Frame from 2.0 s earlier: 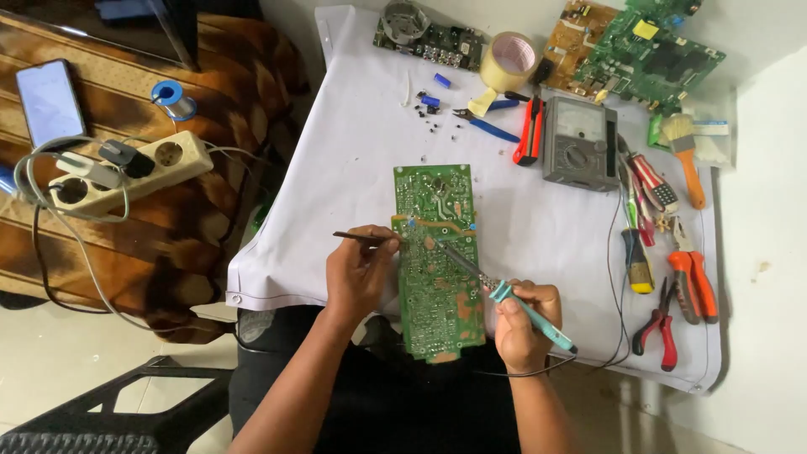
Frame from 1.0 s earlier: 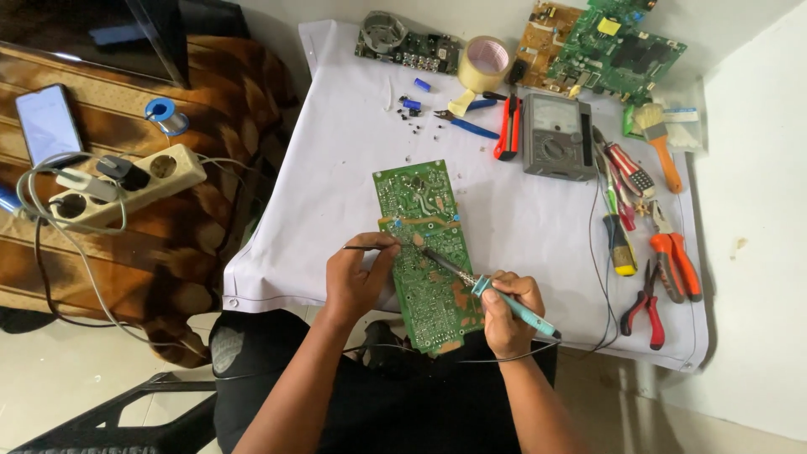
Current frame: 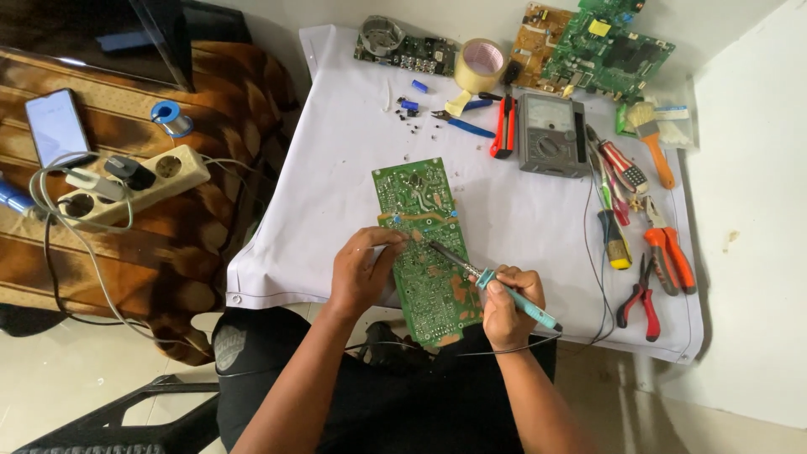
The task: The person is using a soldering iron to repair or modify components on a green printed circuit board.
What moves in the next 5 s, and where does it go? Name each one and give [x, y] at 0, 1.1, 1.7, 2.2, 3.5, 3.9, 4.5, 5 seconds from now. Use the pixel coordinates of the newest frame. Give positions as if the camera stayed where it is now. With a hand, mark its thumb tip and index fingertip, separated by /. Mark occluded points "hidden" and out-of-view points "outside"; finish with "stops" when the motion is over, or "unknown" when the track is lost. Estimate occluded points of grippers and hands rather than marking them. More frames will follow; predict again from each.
thin metal tweezers: [382, 245] [376, 245] [399, 97] [363, 152] [358, 249] stops
left hand: [400, 243]/[401, 242] [395, 242]/[397, 242] [415, 108]/[411, 107] [385, 153]/[381, 148] [385, 245]/[376, 244] stops

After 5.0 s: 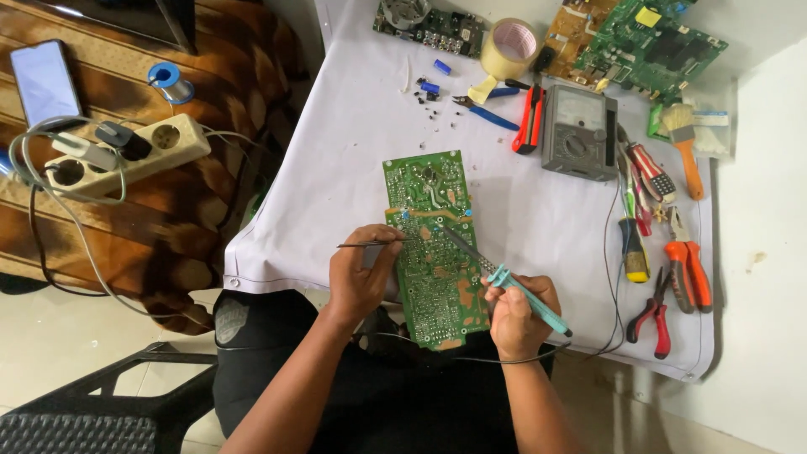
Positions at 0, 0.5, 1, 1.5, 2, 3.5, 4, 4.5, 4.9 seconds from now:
teal soldering iron: [502, 276] [493, 284] stops
right hand: [511, 285]/[515, 282] [505, 289]/[504, 285] [503, 290]/[501, 287] [501, 290]/[499, 287] stops

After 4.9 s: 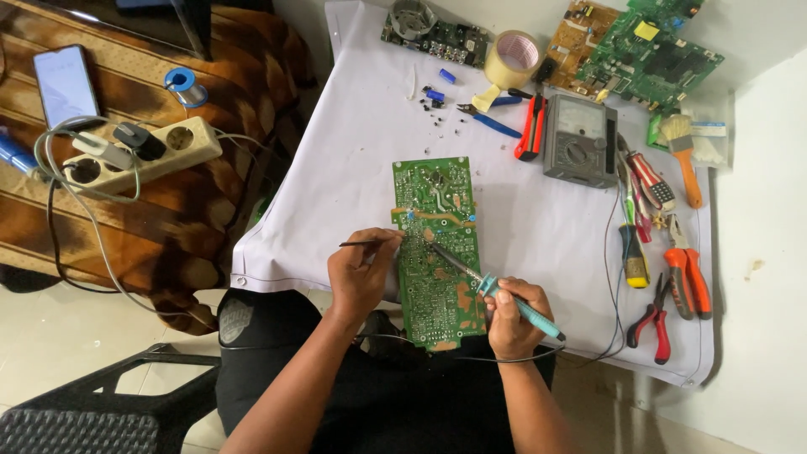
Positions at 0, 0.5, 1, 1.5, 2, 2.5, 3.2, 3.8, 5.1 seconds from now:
teal soldering iron: [490, 286] [491, 288] [492, 291] [503, 293] [520, 364] [573, 258] [574, 262] [492, 376] [504, 384]
thin metal tweezers: [372, 242] [372, 242] [372, 242] [368, 239] [354, 228] [425, 120] [437, 99] [298, 288] hidden
left hand: [394, 239]/[390, 238] [395, 238]/[390, 238] [396, 239]/[390, 238] [394, 238]/[390, 236] [384, 232]/[378, 224] [452, 126]/[445, 126] [454, 107]/[451, 107] [311, 292]/[338, 276] [399, 405]/[393, 362]
right hand: [501, 290]/[498, 287] [502, 292]/[500, 289] [504, 294]/[502, 291] [518, 299]/[515, 293] [537, 384]/[536, 364] [572, 278]/[579, 265] [574, 282]/[576, 267] [515, 382]/[508, 374] [531, 396]/[518, 378]

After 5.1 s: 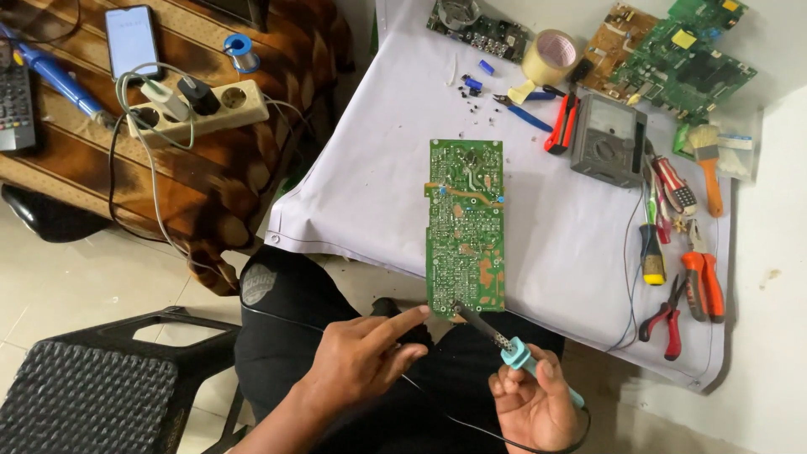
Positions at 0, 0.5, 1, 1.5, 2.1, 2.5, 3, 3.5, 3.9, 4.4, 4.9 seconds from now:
teal soldering iron: [517, 354] [520, 354] [514, 357] [513, 360] [507, 365] [500, 369] [517, 349] [517, 353] [538, 360] [545, 336] [540, 312]
thin metal tweezers: hidden hidden [355, 287] [388, 327] [407, 294] [355, 266] [403, 312] [376, 313] [363, 271] [383, 264] [400, 258]
left hand: [424, 350]/[423, 308] [405, 309]/[389, 310] [378, 284]/[372, 286] [417, 330]/[400, 329] [405, 303]/[410, 286] [380, 280]/[385, 261] [434, 329]/[445, 306] [420, 314]/[399, 305] [382, 282]/[381, 313] [404, 260]/[415, 266] [425, 261]/[419, 226]
right hand: [543, 367]/[532, 349] [543, 372]/[537, 352] [537, 381]/[535, 354] [533, 385]/[535, 359] [516, 397]/[531, 368] [506, 401]/[514, 381] [542, 353]/[535, 373] [547, 355]/[528, 375] [566, 387]/[559, 368] [557, 357]/[564, 343] [560, 330]/[555, 323]

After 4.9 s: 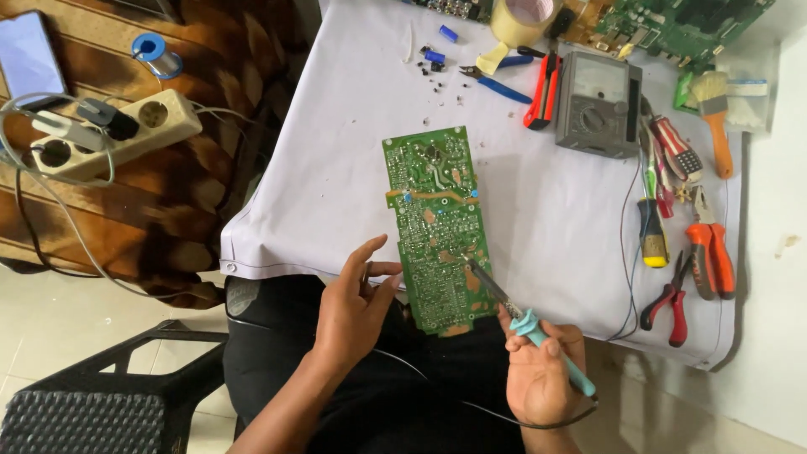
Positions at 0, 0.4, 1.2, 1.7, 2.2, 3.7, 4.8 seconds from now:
teal soldering iron: [527, 324] [546, 303] [531, 316] [499, 307] stops
thin metal tweezers: [366, 280] [381, 281] [352, 217] stops
left hand: [394, 281]/[384, 240] [420, 288]/[407, 291] [384, 221]/[357, 180] stops
right hand: [550, 344]/[544, 336] [561, 324]/[563, 315] [541, 333]/[548, 322] [507, 321]/[513, 312] stops

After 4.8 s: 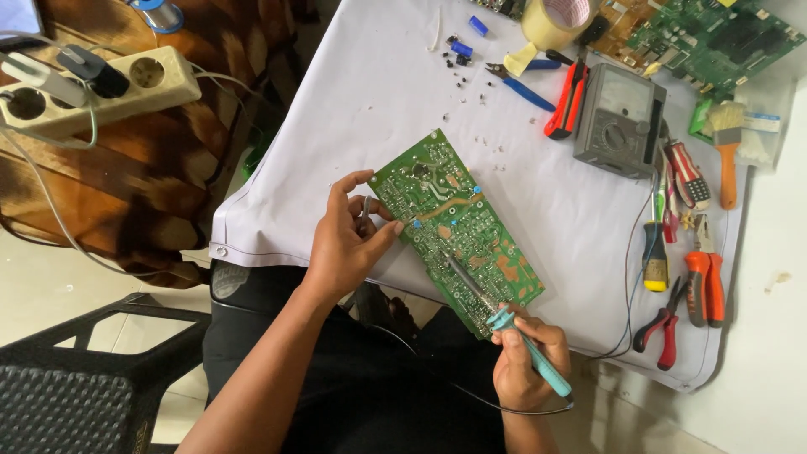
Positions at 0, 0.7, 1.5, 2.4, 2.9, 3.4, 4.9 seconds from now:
teal soldering iron: [502, 320] [464, 380] [515, 316] [506, 318] stops
right hand: [513, 332]/[517, 325] [470, 395]/[475, 384] [527, 329]/[529, 321] [518, 331]/[522, 325] stops

